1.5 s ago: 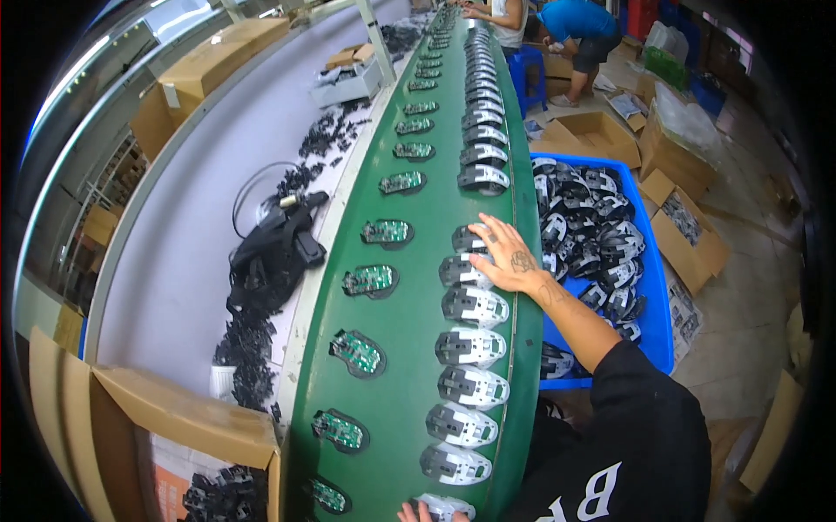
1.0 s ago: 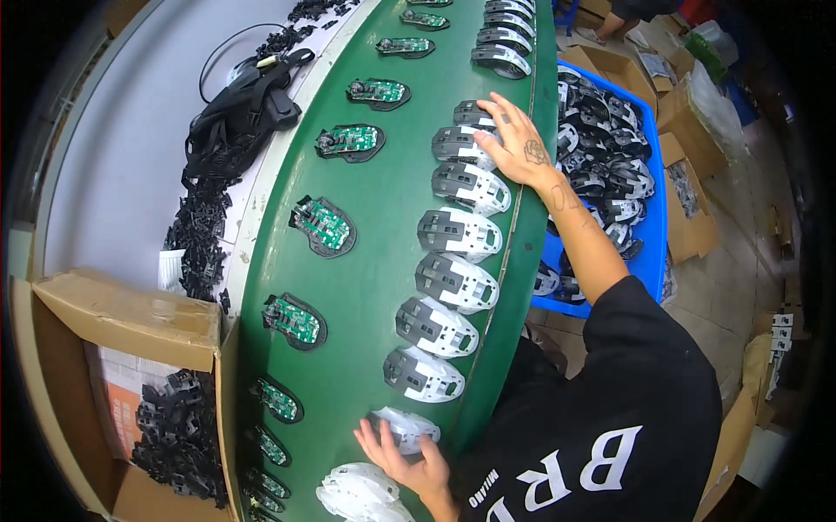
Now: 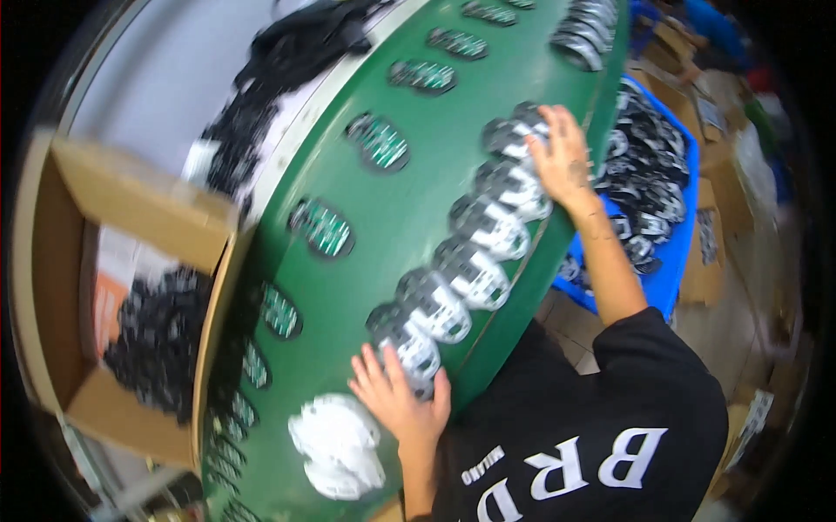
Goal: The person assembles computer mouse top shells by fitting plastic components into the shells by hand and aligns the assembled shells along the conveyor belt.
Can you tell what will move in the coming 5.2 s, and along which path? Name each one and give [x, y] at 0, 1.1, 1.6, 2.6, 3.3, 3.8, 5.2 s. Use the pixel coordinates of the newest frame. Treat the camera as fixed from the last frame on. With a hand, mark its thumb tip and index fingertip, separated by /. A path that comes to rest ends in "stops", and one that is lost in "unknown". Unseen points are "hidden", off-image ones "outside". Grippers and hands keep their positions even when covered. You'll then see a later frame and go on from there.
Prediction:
stack of white plastic shells: [337, 446] [324, 445] [327, 452] [287, 496] hidden hidden hidden
black and white mouse shell: [533, 120] [536, 117] [531, 130] [489, 156] [511, 163] [511, 163] [500, 151]
black and white mouse shell: [512, 141] [526, 130] [515, 153] [475, 187] [462, 199] stops
black and white mouse shell: [470, 271] [470, 271] [470, 271] [470, 271] [470, 271] [470, 271] [442, 326]
black and white mouse shell: [402, 339] [387, 362] [387, 362] [387, 362] [343, 299] [549, 106] [518, 118]
black and white mouse shell: [415, 377] [365, 408] [365, 408] [365, 408] [357, 428] [353, 451] [353, 451]
left hand: [436, 372]/[384, 346] [371, 427]/[309, 424] [370, 440]/[315, 442] [319, 489]/[272, 505] [357, 419]/[305, 417] [351, 425]/[322, 427] [480, 333]/[432, 290]
right hand: [529, 139]/[544, 109] [533, 133]/[544, 106] [523, 149]/[537, 115] [474, 198]/[474, 146] [364, 319]/[323, 273] [529, 120]/[568, 95] [486, 165]/[490, 125]

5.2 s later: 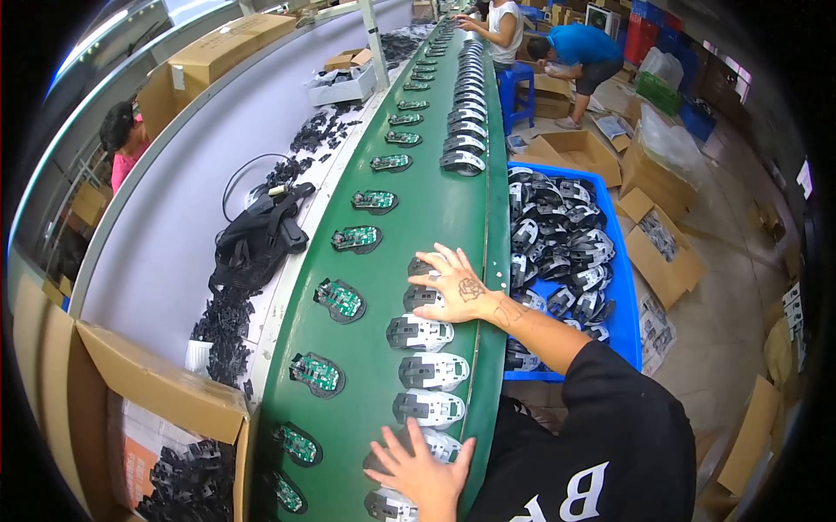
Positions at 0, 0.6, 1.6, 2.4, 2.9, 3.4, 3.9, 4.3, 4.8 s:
black and white mouse shell: [427, 299] [419, 331] [426, 396] [419, 384] [410, 387] [416, 393] [397, 384] stops
black and white mouse shell: [419, 333] [419, 333] [402, 438] [403, 420] [412, 422] [416, 431] [397, 420] stops
black and white mouse shell: [432, 371] [432, 371] [396, 463] stops
black and white mouse shell: [431, 448] [385, 487] [366, 511] stops
black and white mouse shell: [430, 268] [419, 302] [422, 358] [424, 346] [411, 350] [418, 358] [432, 351] stops
left hand: [461, 442]/[408, 423] [429, 481]/[373, 476] [435, 472]/[395, 464] [459, 392]/[427, 373] [441, 422]/[388, 404] [444, 435]/[398, 416] [481, 375]/[444, 340] [468, 364]/[444, 330] [466, 359]/[436, 330]
right hand: [420, 314]/[414, 279] [417, 346]/[410, 311] [423, 464]/[399, 455] [444, 352]/[426, 330] [426, 399]/[401, 371] [429, 411]/[404, 380] [550, 261]/[567, 229] [547, 327]/[556, 304] [540, 349]/[551, 322]

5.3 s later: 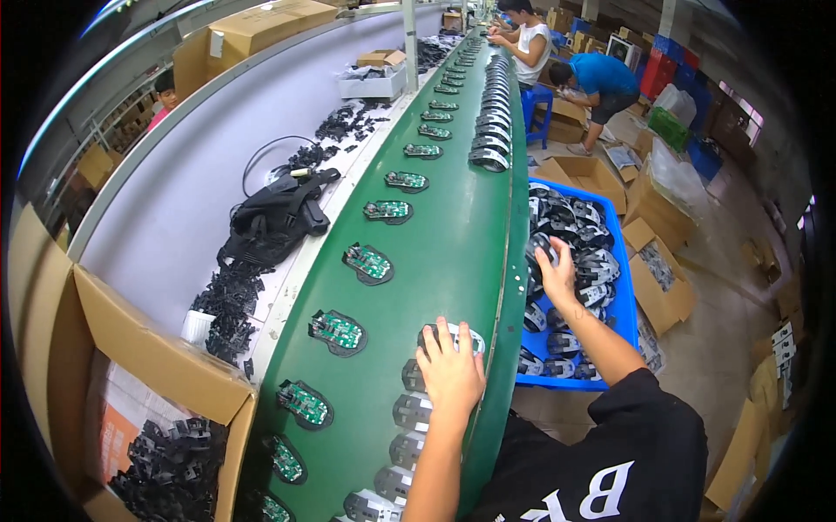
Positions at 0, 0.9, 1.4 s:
black and white mouse shell: [542, 251] [475, 257] [475, 257]
right hand: [537, 250]/[551, 240] [564, 281]/[570, 255] [566, 296]/[568, 271]

